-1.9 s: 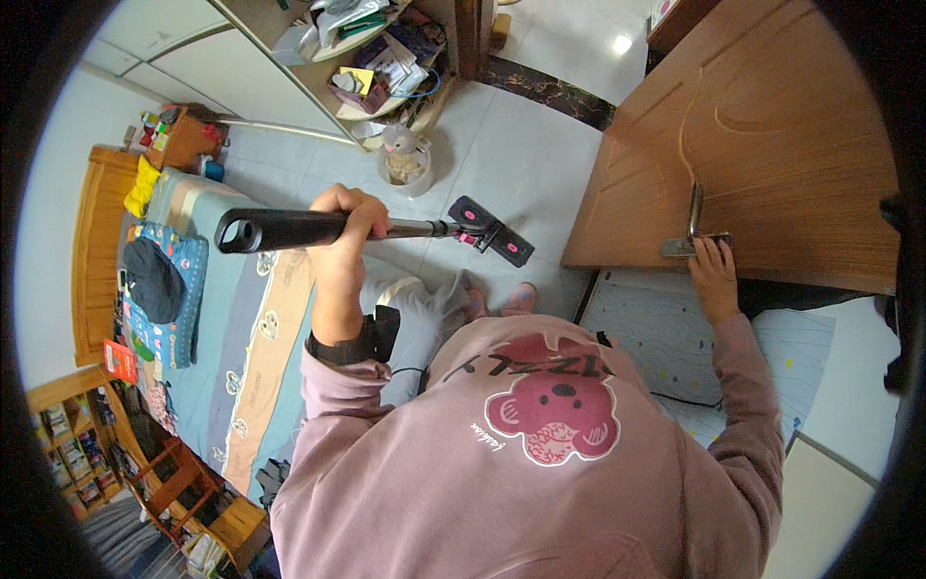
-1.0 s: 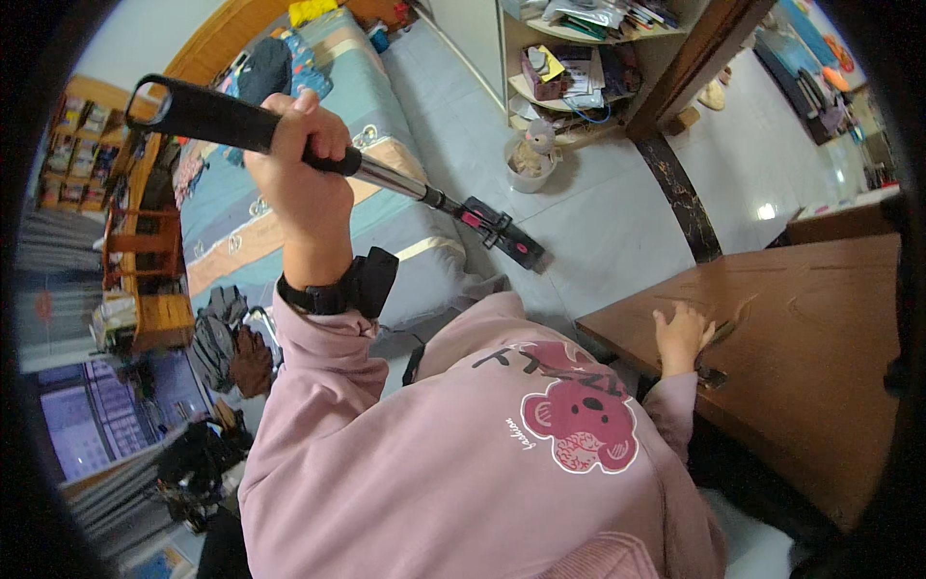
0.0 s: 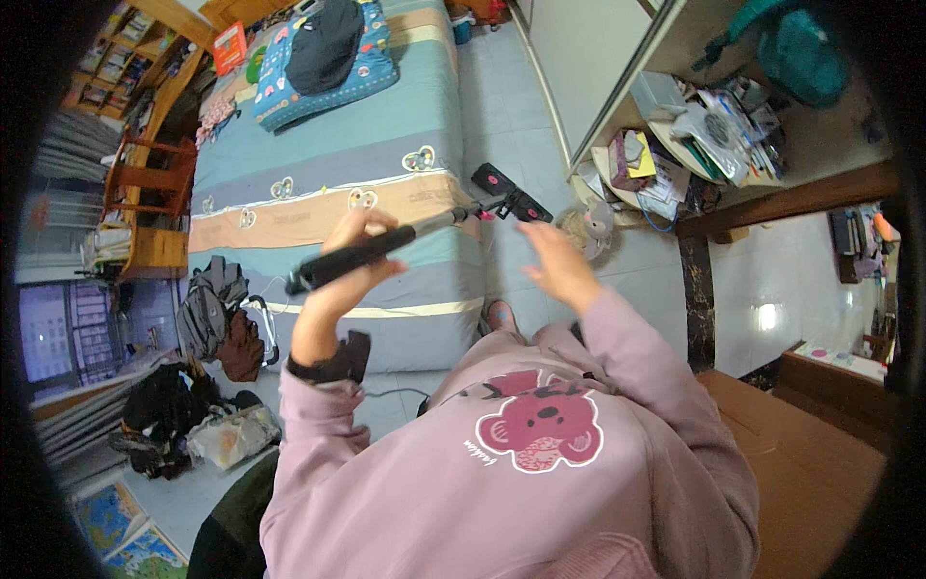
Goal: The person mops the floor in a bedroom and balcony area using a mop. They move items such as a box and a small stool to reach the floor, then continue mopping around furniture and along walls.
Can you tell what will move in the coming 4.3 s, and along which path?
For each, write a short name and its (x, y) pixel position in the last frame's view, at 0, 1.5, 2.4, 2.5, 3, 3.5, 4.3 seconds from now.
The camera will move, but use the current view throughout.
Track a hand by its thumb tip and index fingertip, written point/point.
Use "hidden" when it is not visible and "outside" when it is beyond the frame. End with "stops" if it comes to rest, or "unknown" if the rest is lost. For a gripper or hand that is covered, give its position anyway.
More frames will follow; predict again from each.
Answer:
black flat mop with pink clips: (434, 223) (497, 96) (482, 107) (480, 134) (471, 195) (527, 211) (610, 295)
left hand: (399, 255)/(387, 240) (474, 201)/(467, 176) (483, 187)/(466, 166) (475, 238)/(457, 213) (431, 352)/(409, 307) (548, 331)/(527, 300) (678, 397)/(670, 385)
right hand: (527, 271)/(525, 230) (484, 172)/(472, 170) (482, 154)/(472, 150) (479, 201)/(472, 201) (466, 260)/(461, 259) (523, 238)/(517, 236) (585, 295)/(579, 294)

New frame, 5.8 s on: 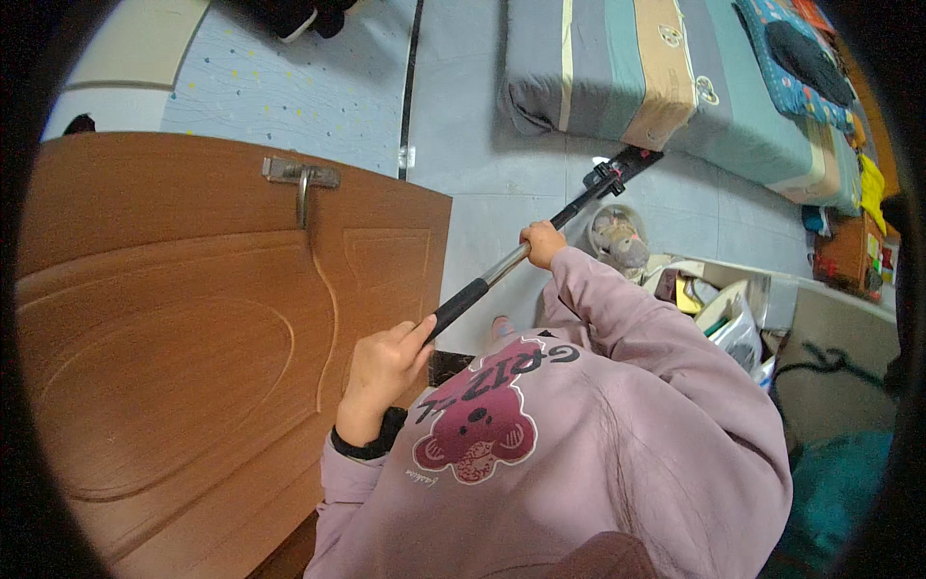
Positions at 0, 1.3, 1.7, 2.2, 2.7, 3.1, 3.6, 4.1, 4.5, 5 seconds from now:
black flat mop with pink clips: (524, 250) (522, 312) (462, 356) (492, 351) (463, 361) (447, 413) (450, 375) (401, 482) (414, 451) (422, 475)
left hand: (427, 349)/(431, 320) (440, 400)/(437, 381) (340, 464)/(338, 443) (398, 447)/(389, 429) (419, 495)/(417, 486) (402, 542)/(402, 535) (421, 479)/(410, 463) (360, 568)/(354, 558) (384, 522)/(377, 511) (399, 564)/(388, 550)
right hand: (525, 250)/(519, 242) (525, 300)/(523, 293) (446, 381)/(440, 367) (494, 337)/(490, 332) (479, 371)/(470, 367) (466, 427)/(452, 417) (466, 357)/(460, 349) (415, 499)/(411, 489) (436, 431)/(432, 426) (435, 477)/(430, 468)

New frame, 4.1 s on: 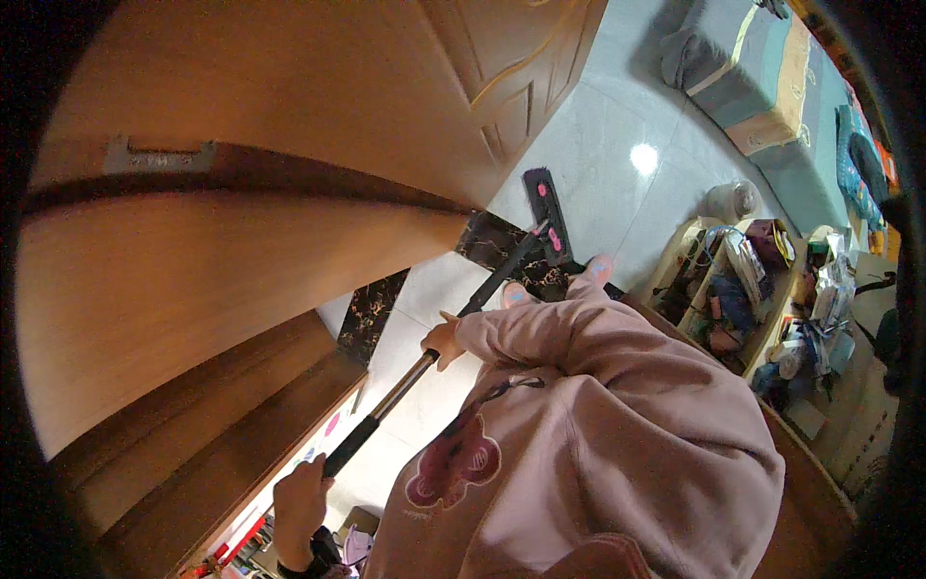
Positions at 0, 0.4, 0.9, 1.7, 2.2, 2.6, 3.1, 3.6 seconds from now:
black flat mop with pink clips: (456, 326) (502, 278) (498, 320) (515, 312) (498, 364) (586, 318) (517, 353) (552, 419)
left hand: (334, 478)/(325, 454) (413, 388)/(403, 364) (416, 477)/(402, 447) (455, 433)/(445, 406) (388, 465)/(392, 437) (498, 399)/(512, 375) (407, 472)/(422, 454) (370, 426)/(387, 415)
right hand: (441, 371)/(432, 356) (511, 275)/(505, 268) (478, 345)/(472, 332) (507, 301)/(508, 291) (492, 363)/(489, 348) (580, 305)/(580, 293) (500, 340)/(500, 316) (778, 294)/(797, 288)

